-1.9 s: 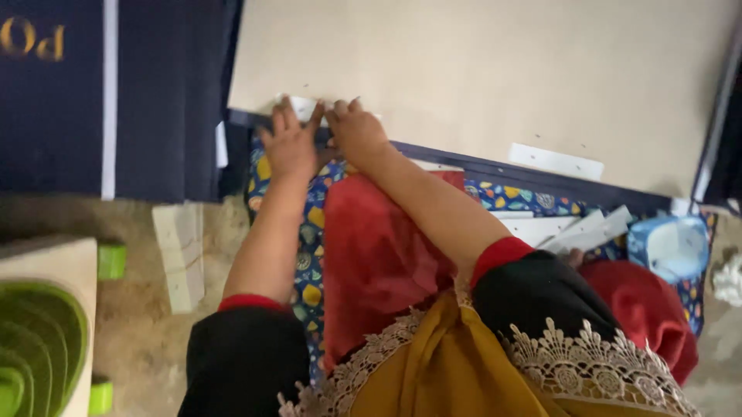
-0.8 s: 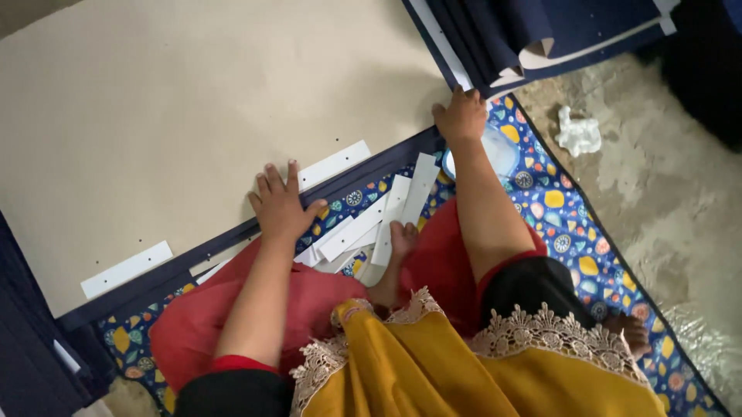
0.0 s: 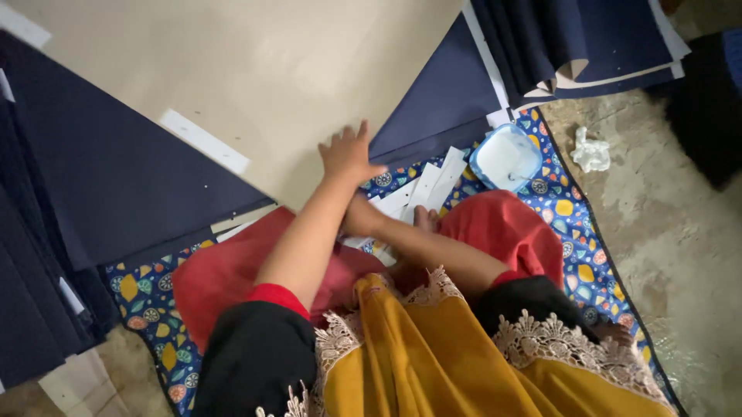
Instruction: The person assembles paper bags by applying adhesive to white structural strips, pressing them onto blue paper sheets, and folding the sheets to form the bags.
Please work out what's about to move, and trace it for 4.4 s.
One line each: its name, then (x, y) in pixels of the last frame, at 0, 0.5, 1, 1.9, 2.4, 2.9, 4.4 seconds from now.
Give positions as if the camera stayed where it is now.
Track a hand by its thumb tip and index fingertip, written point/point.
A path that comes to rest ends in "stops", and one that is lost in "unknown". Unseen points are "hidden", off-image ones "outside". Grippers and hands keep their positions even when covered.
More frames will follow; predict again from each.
navy POLO paper sheet with glued white strips: (249, 46) (282, 102) (263, 95) (287, 98) (285, 104) (281, 103) (276, 100)
left hand: (385, 170)/(364, 121) (314, 211)/(337, 205) (223, 206)/(238, 196) (289, 176)/(281, 134) (285, 167)/(277, 135) (281, 164)/(277, 139) (257, 166)/(203, 137)
right hand: (326, 222)/(322, 207) (402, 170)/(399, 151) (361, 176)/(357, 157) (321, 156)/(312, 113) (331, 149)/(320, 119) (320, 154)/(316, 125) (392, 112)/(406, 87)

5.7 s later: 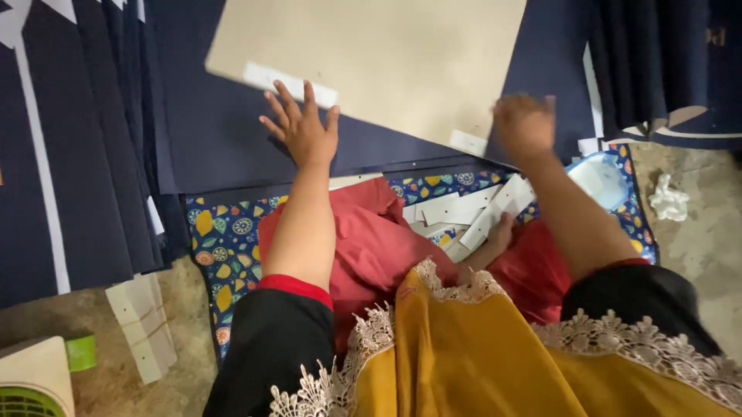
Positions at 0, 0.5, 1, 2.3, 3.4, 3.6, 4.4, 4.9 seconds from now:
navy POLO paper sheet with glued white strips: (377, 46) (377, 9) (335, 40) (437, 77) (418, 96) (403, 95) (425, 86) (429, 82)
left hand: (336, 110)/(307, 83) (344, 87)/(328, 58) (357, 83)/(347, 56) (396, 155)/(409, 105) (373, 146)/(387, 133) (373, 147)/(388, 116) (386, 147)/(397, 112) (312, 98)/(289, 90)
right hand: (491, 107)/(501, 104) (301, 96)/(302, 79) (323, 98)/(330, 86) (513, 134)/(515, 135) (459, 159)/(441, 138) (454, 138)/(441, 117) (476, 134)/(485, 115) (552, 129)/(563, 114)

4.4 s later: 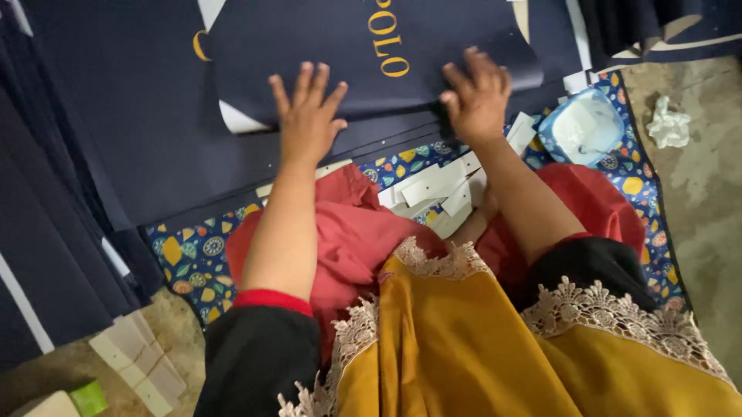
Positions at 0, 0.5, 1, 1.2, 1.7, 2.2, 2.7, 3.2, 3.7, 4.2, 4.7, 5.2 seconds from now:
navy POLO paper sheet with glued white strips: (371, 46) (377, 38) (377, 33) (374, 40) (359, 51) (377, 40) (383, 45) (385, 40) (389, 44) stops
left hand: (343, 127)/(346, 84) (243, 88)/(213, 84) (240, 90)/(209, 80) (241, 97)/(215, 96) (212, 120)/(215, 121) (239, 94)/(223, 90) (260, 95)/(228, 76) (329, 124)/(332, 93) (331, 124)/(333, 93) (329, 123)/(327, 92) (329, 122)/(328, 91) (330, 112)/(313, 84)
right hand: (441, 93)/(447, 68) (529, 65)/(540, 45) (537, 63)/(546, 54) (519, 58)/(524, 55) (509, 58)/(515, 54) (535, 58)/(543, 55) (410, 121)/(403, 92) (417, 105)/(408, 80) (412, 109)/(409, 82) (415, 99)/(411, 74) (447, 91)/(443, 60) (450, 83)/(444, 61)

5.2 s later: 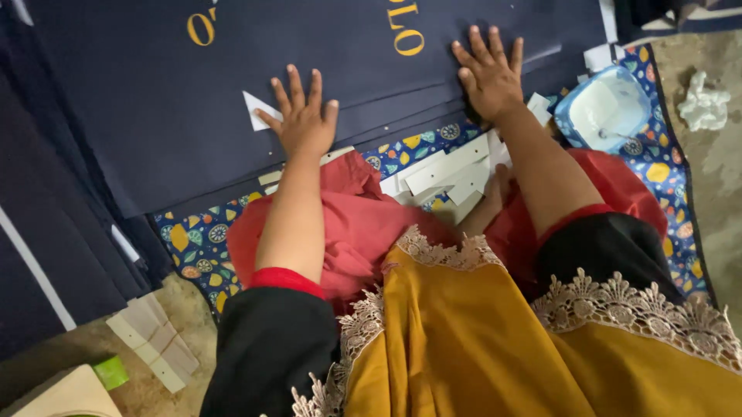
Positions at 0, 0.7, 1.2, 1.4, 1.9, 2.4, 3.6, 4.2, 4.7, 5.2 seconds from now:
navy POLO paper sheet with glued white strips: (388, 29) (385, 28) (376, 24) (378, 24) (389, 9) (395, 12) (368, 24) outside (347, 14) (351, 20)
left hand: (333, 101)/(315, 72) (336, 103)/(315, 70) (347, 99)/(312, 65) (347, 100)/(302, 64) (351, 103)/(303, 66) (353, 103)/(304, 66) (253, 107)/(222, 91) (252, 94)/(209, 86) (314, 112)/(288, 101) (303, 145)/(277, 135)
right hand: (460, 68)/(454, 42) (369, 90)/(375, 56) (359, 93)/(360, 60) (360, 92)/(362, 59) (416, 80)/(421, 44) (534, 50)/(556, 23) (391, 118)/(400, 74) (490, 89)/(519, 49) (327, 153)/(328, 147) (490, 80)/(508, 63)

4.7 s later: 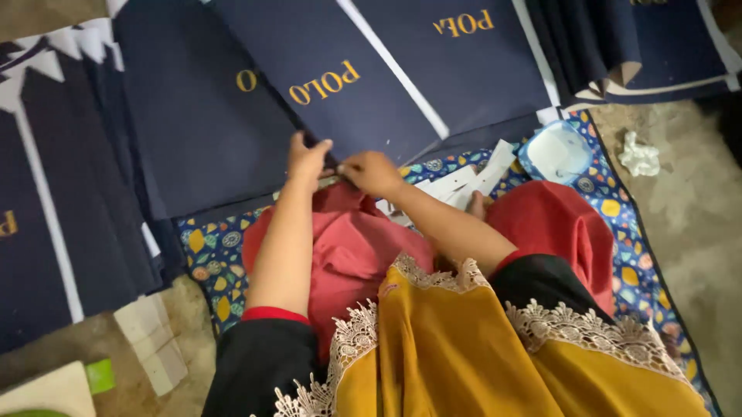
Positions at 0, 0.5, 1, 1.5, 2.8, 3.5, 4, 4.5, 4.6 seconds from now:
navy POLO paper sheet with glued white strips: (365, 64) (366, 76) (276, 107) outside (89, 210) stops
navy POLO paper sheet: (220, 110) (220, 110) (220, 110) (220, 110) (220, 110) (339, 69) (337, 72) (344, 73) (345, 73)
left hand: (332, 139)/(312, 132) (318, 173)/(297, 166) (176, 177)/(184, 168) (175, 234)/(140, 224) (340, 163)/(327, 129) (385, 162)/(383, 137) (378, 149)/(377, 140) (387, 149)/(378, 146) (384, 146)/(375, 145)
right hand: (341, 169)/(341, 166) (475, 130)/(488, 119) (393, 145)/(397, 130) (202, 222)/(199, 205) (450, 168)/(449, 158) (448, 147)/(447, 144) (483, 130)/(482, 130) (529, 120)/(493, 123) (533, 122)/(502, 126)

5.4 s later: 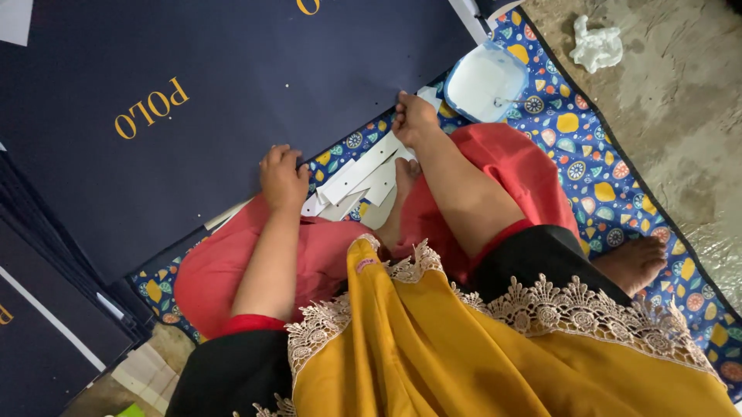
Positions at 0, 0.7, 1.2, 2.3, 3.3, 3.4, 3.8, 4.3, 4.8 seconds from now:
navy POLO paper sheet: (232, 75) (222, 68) (218, 79) (256, 55) (244, 8) outside outside outside outside
left hand: (305, 166)/(299, 154) (271, 164)/(252, 132) (255, 168)/(236, 135) (250, 200)/(221, 177) (325, 193)/(312, 171) (322, 191)/(311, 173) (290, 175)/(284, 161) (287, 174)/(285, 162) (295, 164)/(293, 155)
right hand: (402, 92)/(402, 102) (410, 83)/(408, 87) (401, 108)/(400, 112) (362, 97)/(362, 96) (353, 66)/(365, 42) (387, 19)/outside outside outside outside

